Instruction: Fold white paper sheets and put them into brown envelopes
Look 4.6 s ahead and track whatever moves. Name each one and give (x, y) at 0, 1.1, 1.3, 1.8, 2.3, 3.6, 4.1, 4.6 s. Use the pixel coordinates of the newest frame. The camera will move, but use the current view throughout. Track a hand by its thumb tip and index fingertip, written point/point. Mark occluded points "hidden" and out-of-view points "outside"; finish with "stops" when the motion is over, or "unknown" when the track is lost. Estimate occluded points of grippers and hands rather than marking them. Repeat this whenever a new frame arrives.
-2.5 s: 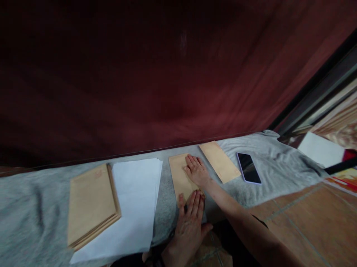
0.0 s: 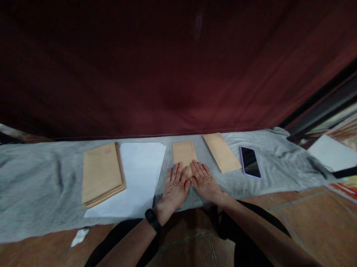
left hand: (187, 181)/(188, 168) (188, 191)/(188, 177) (188, 189)/(186, 176) (179, 187)/(186, 177) (177, 171)/(178, 171) (188, 194)/(197, 180) (191, 197)/(186, 180) (185, 192)/(189, 182)
right hand: (192, 178)/(191, 165) (200, 184)/(197, 172) (201, 185)/(198, 173) (201, 177)/(197, 175) (197, 167)/(191, 169) (189, 190)/(189, 174) (196, 195)/(198, 177) (186, 180)/(184, 168)

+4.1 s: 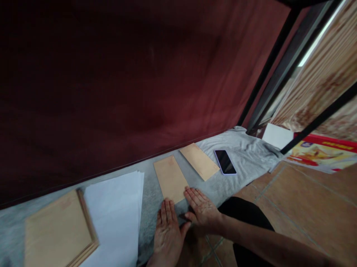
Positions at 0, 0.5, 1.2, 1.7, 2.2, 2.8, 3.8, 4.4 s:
left hand: (183, 220)/(174, 202) (175, 217)/(177, 204) (177, 181)/(179, 172) (175, 168)/(174, 159) (170, 181)/(169, 169) (175, 218)/(172, 200) (173, 187)/(164, 180) (175, 192)/(166, 187)
right hand: (186, 215)/(184, 194) (173, 203)/(168, 190) (172, 205)/(170, 191) (171, 204)/(170, 188) (177, 201)/(171, 189) (182, 193)/(175, 183) (180, 194)/(175, 185) (181, 192)/(179, 195)

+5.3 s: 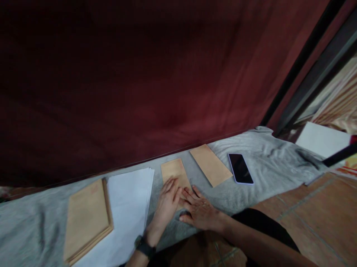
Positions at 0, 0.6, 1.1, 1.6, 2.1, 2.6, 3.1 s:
brown envelope: (176, 180) (176, 186) (176, 185) (176, 182) (176, 183) (177, 182) (176, 170)
left hand: (179, 190)/(178, 181) (186, 172)/(183, 162) (185, 182)/(185, 171) (185, 198)/(185, 184) (184, 202)/(182, 188) (185, 201)/(182, 186) (173, 186)/(165, 178)
right hand: (180, 221)/(177, 200) (181, 222)/(176, 200) (187, 225)/(179, 204) (198, 216)/(188, 209) (196, 193)/(192, 189) (192, 195)/(195, 194) (190, 183)/(192, 179)

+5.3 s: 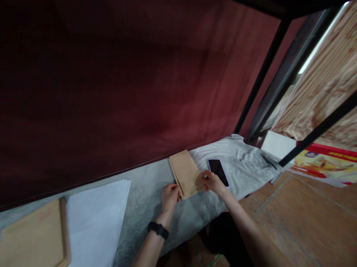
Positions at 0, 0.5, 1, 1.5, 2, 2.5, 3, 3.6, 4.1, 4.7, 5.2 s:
white paper sheet: (95, 226) (95, 226) (95, 226) (95, 226) (82, 247) (80, 248) (76, 252) (80, 249) (72, 257) (81, 250) (86, 244)
left hand: (180, 186)/(181, 189) (184, 185)/(184, 182) unknown
right hand: (201, 180)/(201, 178) (204, 183)/(202, 180) (203, 181)/(202, 179) (173, 201)/(168, 194) (160, 215)/(154, 209) (161, 214)/(155, 208) (161, 214)/(155, 208) (161, 213)/(155, 209) (160, 213)/(155, 209) (162, 207)/(157, 201) (176, 191)/(173, 184)

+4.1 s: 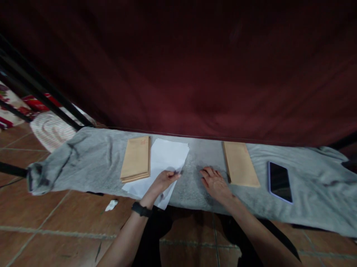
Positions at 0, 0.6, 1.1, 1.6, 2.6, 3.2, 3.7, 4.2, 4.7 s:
white paper sheet: (163, 169) (163, 169) (167, 167) (196, 171) (215, 175) (213, 172) (201, 175) (204, 174) (202, 171)
left hand: (183, 176)/(171, 182) (176, 180)/(173, 182) (183, 178)/(184, 181) (213, 175)/(212, 176) (184, 168)/(187, 158) (175, 161)/(177, 149) (175, 159)/(177, 151) (185, 165)/(186, 156) (202, 177)/(204, 165)
right hand: (205, 179)/(200, 173) (208, 175)/(203, 169) (222, 170)/(219, 163) (216, 167)/(211, 164) (232, 166)/(228, 163) (226, 163)/(224, 161) (217, 167)/(214, 162) (222, 167)/(222, 155) (203, 172)/(202, 162)

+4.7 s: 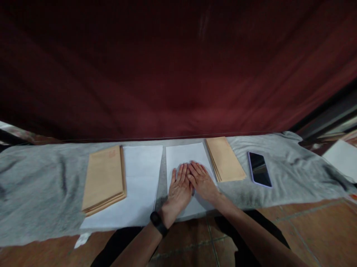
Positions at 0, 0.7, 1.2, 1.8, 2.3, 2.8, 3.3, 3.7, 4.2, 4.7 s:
left hand: (190, 182)/(190, 168) (191, 187)/(187, 171) (191, 187)/(186, 171) (189, 185)/(185, 171) (188, 184)/(186, 170) (189, 184)/(186, 170) (197, 191)/(195, 175) (197, 194)/(195, 177) (193, 197)/(188, 178) (194, 219)/(202, 198)
right hand: (190, 176)/(187, 165) (195, 178)/(195, 165) (200, 174)/(201, 160) (212, 158)/(214, 145) (214, 153)/(218, 143) (217, 163)/(219, 151) (199, 179)/(197, 167) (195, 183)/(193, 170) (199, 185)/(197, 171) (198, 184)/(196, 170)

